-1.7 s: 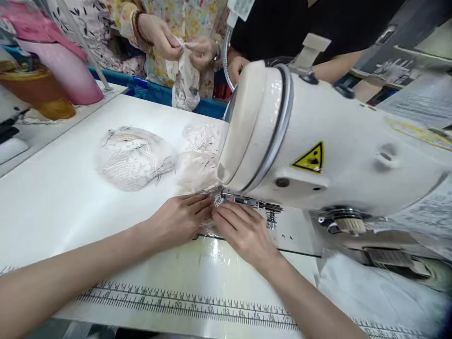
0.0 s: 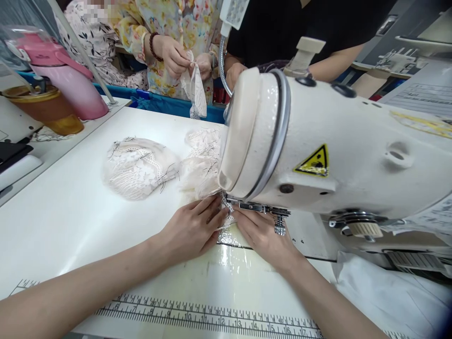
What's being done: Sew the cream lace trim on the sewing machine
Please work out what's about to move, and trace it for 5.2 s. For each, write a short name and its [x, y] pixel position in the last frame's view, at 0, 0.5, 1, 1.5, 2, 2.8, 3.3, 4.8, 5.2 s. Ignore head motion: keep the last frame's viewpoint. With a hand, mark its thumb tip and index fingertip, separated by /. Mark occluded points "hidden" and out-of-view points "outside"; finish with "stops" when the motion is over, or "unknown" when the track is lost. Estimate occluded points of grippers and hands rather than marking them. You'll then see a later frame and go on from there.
cream lace piece: [223, 213] [219, 210] [215, 206] [215, 203] [215, 199] [215, 197] [213, 196] [210, 188] [209, 187]
left hand: [220, 227]/[226, 210] [215, 224]/[224, 213] [214, 219]/[226, 213] [214, 220]/[226, 213] [221, 225]/[225, 212] [223, 232]/[229, 212] [226, 233]/[229, 210] [223, 225]/[226, 208] [223, 225]/[226, 209]
right hand: [242, 218]/[233, 213] [243, 221]/[227, 217] [233, 222]/[223, 221] [225, 232]/[222, 224] [229, 225]/[227, 221] [234, 223]/[232, 218] [237, 219]/[234, 215] [232, 222]/[230, 207] [230, 223]/[228, 207]

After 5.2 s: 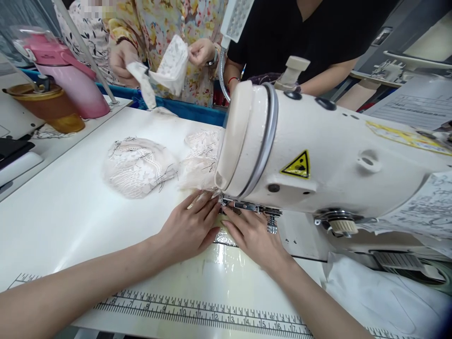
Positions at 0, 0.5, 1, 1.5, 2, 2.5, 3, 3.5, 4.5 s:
cream lace piece: [207, 187] [207, 187] [212, 185] [207, 160] stops
cream lace piece: hidden hidden hidden [137, 169] [201, 228] [203, 255] [217, 226] [218, 225] [211, 212]
left hand: [219, 224]/[222, 208] [221, 225]/[220, 206] [219, 173]/[220, 166] [147, 180]/[152, 178] [207, 265]/[213, 264] [210, 237]/[223, 220] [220, 223]/[225, 210] [219, 224]/[227, 209] [199, 231]/[199, 228]
right hand: [226, 222]/[225, 207] [232, 218]/[231, 208] [244, 219]/[237, 209] [244, 219]/[235, 206] [239, 215]/[233, 207] [238, 227]/[223, 227] [240, 223]/[223, 216] [242, 222]/[226, 217] [229, 226]/[219, 225]

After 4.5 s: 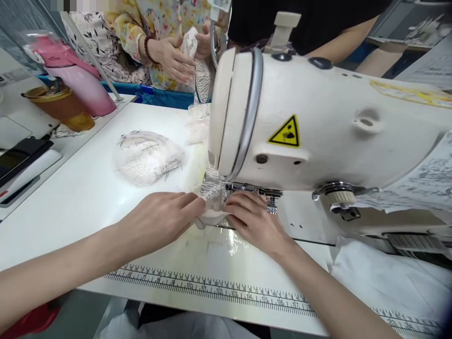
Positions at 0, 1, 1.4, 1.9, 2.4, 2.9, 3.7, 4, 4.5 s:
cream lace piece: [213, 197] [217, 193] [216, 192] [217, 195] [219, 195] [217, 194] [215, 188] stops
left hand: [201, 214]/[202, 211] [211, 203]/[226, 198] [206, 205]/[225, 197] [217, 214]/[227, 197] [219, 213]/[228, 196] [210, 208]/[223, 200] [209, 213]/[221, 197] [213, 213]/[220, 196] [215, 213]/[223, 195]
right hand: [232, 211]/[223, 210] [230, 208]/[222, 211] [232, 209]/[222, 210] [235, 208]/[225, 210] [238, 206]/[229, 205] [236, 208]/[224, 207] [230, 208]/[221, 209] [234, 208]/[224, 208] [240, 207]/[229, 204]

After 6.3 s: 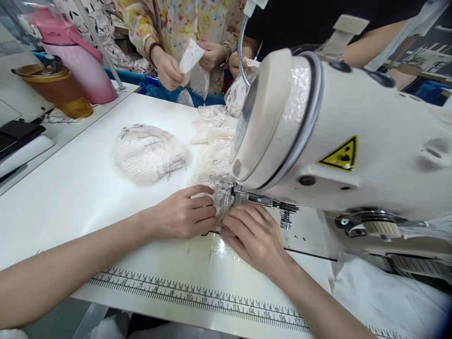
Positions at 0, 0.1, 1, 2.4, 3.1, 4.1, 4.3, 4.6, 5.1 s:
cream lace piece: [216, 193] [216, 193] [218, 193] [221, 196] [219, 187] [216, 182] [216, 181] [216, 178] [216, 176]
left hand: [217, 218]/[207, 223] [216, 219]/[207, 224] [210, 223]/[229, 205] [217, 220]/[230, 201] [222, 220]/[234, 210] [222, 214]/[229, 204] [221, 214]/[230, 203] stops
right hand: [224, 225]/[223, 225] [220, 229]/[222, 229] [225, 228]/[219, 232] [242, 220]/[231, 224] [245, 215]/[235, 215] [235, 219]/[230, 213] [236, 217]/[232, 209] [238, 215]/[236, 204] [239, 212]/[237, 196]

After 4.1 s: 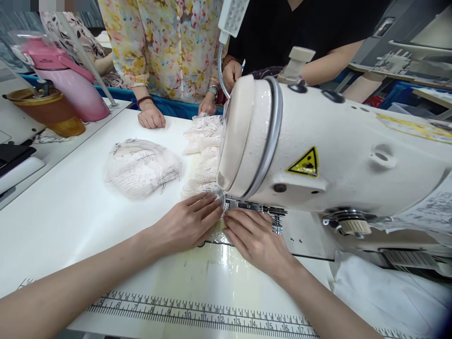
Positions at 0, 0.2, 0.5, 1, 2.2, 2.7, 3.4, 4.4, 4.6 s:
cream lace piece: [208, 191] [208, 190] [208, 188] stops
cream lace piece: hidden hidden hidden hidden hidden hidden [149, 168] [147, 192] [206, 262]
left hand: [216, 223]/[223, 212] [215, 223]/[224, 211] [216, 225]/[225, 211] [217, 223]/[226, 208] [216, 220]/[222, 208] [215, 222]/[222, 204] [145, 179]/[148, 185] [141, 156]/[138, 163] [204, 204]/[200, 214]
right hand: [229, 227]/[225, 221] [231, 225]/[226, 217] [233, 223]/[230, 212] [233, 220]/[231, 204] [229, 222]/[227, 206] [235, 217]/[234, 205] [241, 217]/[238, 210] [238, 216]/[238, 207] [243, 215]/[238, 207]

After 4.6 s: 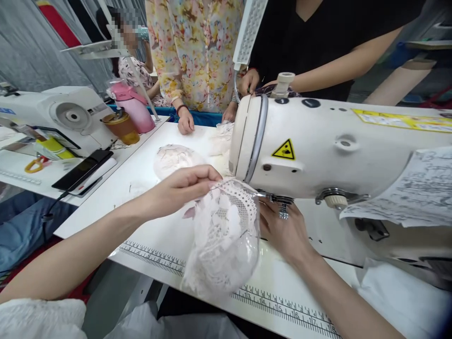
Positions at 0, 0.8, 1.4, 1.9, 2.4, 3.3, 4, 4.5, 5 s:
cream lace piece: [223, 239] [226, 251] [225, 252] [233, 245] [237, 236] [237, 236] [235, 218] [234, 210] [234, 207]
cream lace piece: hidden [162, 191] [173, 204] [176, 207] stops
left hand: [220, 184]/[218, 193] [178, 169]/[175, 157] [169, 219]/[180, 211] [243, 231]/[245, 213] [242, 222]/[246, 205] [242, 222]/[247, 206] [215, 240]/[225, 240] [240, 227]/[240, 230] [234, 221]/[234, 226]
right hand: [258, 207]/[254, 201] [260, 208]/[252, 202] [252, 216]/[241, 217] [258, 215]/[245, 210] [258, 210]/[244, 201] [259, 212]/[246, 200] [266, 228]/[249, 226] [250, 232]/[245, 223] [252, 224]/[242, 223]

